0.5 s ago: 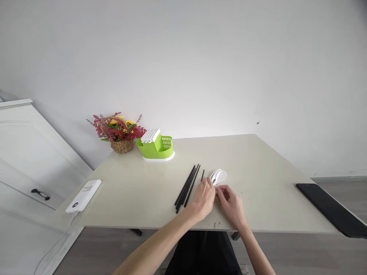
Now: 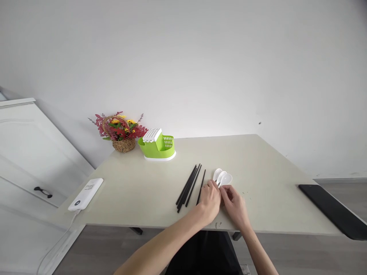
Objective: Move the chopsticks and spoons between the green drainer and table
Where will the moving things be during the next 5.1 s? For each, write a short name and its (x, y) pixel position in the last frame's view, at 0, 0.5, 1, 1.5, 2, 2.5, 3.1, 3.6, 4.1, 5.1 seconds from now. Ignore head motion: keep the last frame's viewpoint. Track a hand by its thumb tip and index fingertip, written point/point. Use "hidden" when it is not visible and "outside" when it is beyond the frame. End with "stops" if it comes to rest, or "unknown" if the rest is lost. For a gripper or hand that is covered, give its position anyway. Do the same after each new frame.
green utensil drainer: (157, 147) (157, 147) (157, 147) (162, 146) (197, 146) (205, 146) stops
left hand: (214, 195)/(217, 189) (215, 195)/(215, 186) (170, 136)/(167, 130) (163, 141)/(159, 136) (206, 144)/(201, 136) (209, 146)/(209, 136) (185, 164)/(185, 163) (189, 173)/(186, 175) (190, 175)/(186, 176) (187, 174)/(186, 175)
right hand: (220, 187)/(219, 191) (220, 188)/(220, 193) (220, 188)/(220, 195) (219, 188)/(218, 195) (218, 188)/(218, 195) (217, 187)/(217, 194) (216, 187)/(219, 198) (216, 187)/(226, 200) stops

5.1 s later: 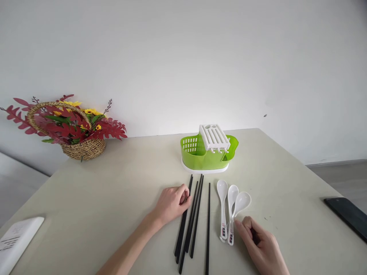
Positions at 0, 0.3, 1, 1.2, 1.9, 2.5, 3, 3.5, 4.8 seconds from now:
pair of black chopsticks: (184, 216) (182, 217) (175, 220) (171, 215) (170, 191) (162, 192) (165, 187) (177, 192) (161, 177)
left hand: (188, 198)/(187, 200) (185, 200)/(186, 198) (181, 204)/(185, 202) (179, 197)/(180, 197) (177, 186)/(175, 186) (174, 182)/(169, 186) (176, 183)/(176, 186) (185, 192)/(187, 192) (160, 181)/(166, 184)
right hand: (237, 222)/(253, 241) (235, 224)/(251, 242) (237, 223)/(252, 241) (236, 224)/(252, 242) (237, 222)/(252, 241) (237, 222)/(253, 241) (236, 223)/(252, 241) (236, 223)/(253, 243) (159, 184)/(161, 186)

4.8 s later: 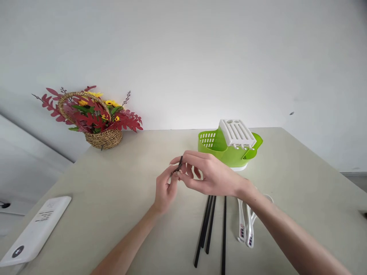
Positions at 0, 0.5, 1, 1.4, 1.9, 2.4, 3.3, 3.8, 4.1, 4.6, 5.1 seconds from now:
pair of black chopsticks: (179, 167) (190, 159) (191, 162) (192, 162) (196, 162) (199, 162) (209, 141) (218, 132) (223, 127) (213, 133) (213, 131)
left hand: (178, 171)/(182, 175) (191, 175)/(198, 176) (194, 176)/(199, 176) (196, 178)/(199, 179) (197, 180)/(200, 180) (197, 179)/(196, 180) (187, 169)/(187, 164) (183, 166)/(186, 166) (184, 168)/(189, 172) (184, 171)/(189, 177) (187, 174)/(189, 179)
right hand: (180, 173)/(182, 176) (187, 144)/(203, 152) (190, 148)/(201, 154) (192, 149)/(198, 154) (198, 143)/(204, 150) (200, 143)/(206, 149) (221, 124)/(226, 131) unknown

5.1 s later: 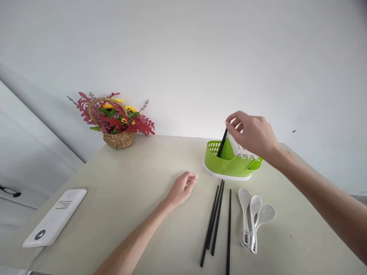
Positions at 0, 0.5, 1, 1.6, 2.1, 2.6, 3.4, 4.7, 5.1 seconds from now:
pair of black chopsticks: (229, 231) (229, 231) (225, 227) (233, 232) (235, 231) (232, 225) (228, 214) (197, 180) (197, 181)
left hand: (197, 177)/(197, 182) (201, 180)/(200, 186) (201, 180)/(201, 186) (201, 182)/(201, 188) (202, 183)/(202, 189) (202, 182)/(202, 189) (204, 183)/(203, 191) (185, 165)/(189, 170) (187, 166)/(190, 171)
right hand: (230, 127)/(228, 125) (241, 219)/(235, 223) (242, 223)/(228, 225) (238, 222)/(234, 230) (233, 226)/(237, 234) unknown

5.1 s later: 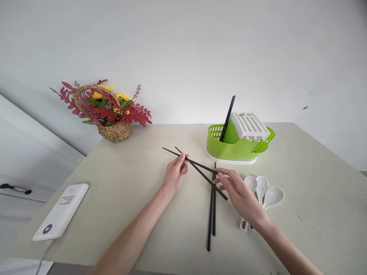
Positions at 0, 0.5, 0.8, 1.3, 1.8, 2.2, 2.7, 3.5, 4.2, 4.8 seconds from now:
pair of black chopsticks: (198, 168) (196, 167) (198, 167) (201, 167) (200, 168) (201, 169) (202, 169) (210, 175) (210, 175) (185, 150)
left hand: (186, 153)/(189, 159) (183, 153)/(185, 158) (186, 154)/(189, 159) (192, 157)/(194, 166) (195, 159)/(199, 166) (193, 158)/(199, 164) (193, 158)/(200, 163) (200, 160)/(204, 168) (200, 161)/(201, 168) (178, 143)/(176, 146)
right hand: (221, 174)/(214, 171) (220, 187)/(218, 169) (223, 186)/(216, 171) (227, 174)/(214, 178) (219, 177)/(221, 193) (218, 179)/(223, 194) (219, 180)/(221, 193) (227, 188)/(224, 195) (227, 190)/(222, 192) (299, 215)/(288, 209)

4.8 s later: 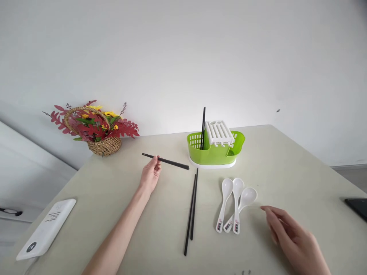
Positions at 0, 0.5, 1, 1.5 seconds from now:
pair of black chopsticks: (166, 161) (180, 115) (198, 125) (200, 128)
left hand: (158, 155)/(158, 158) (184, 111)/(178, 119) (204, 127)/(196, 131) (196, 120)/(192, 121)
right hand: (265, 215)/(261, 210) (272, 218)/(265, 217) (275, 216)/(268, 222) (272, 217)/(265, 222)

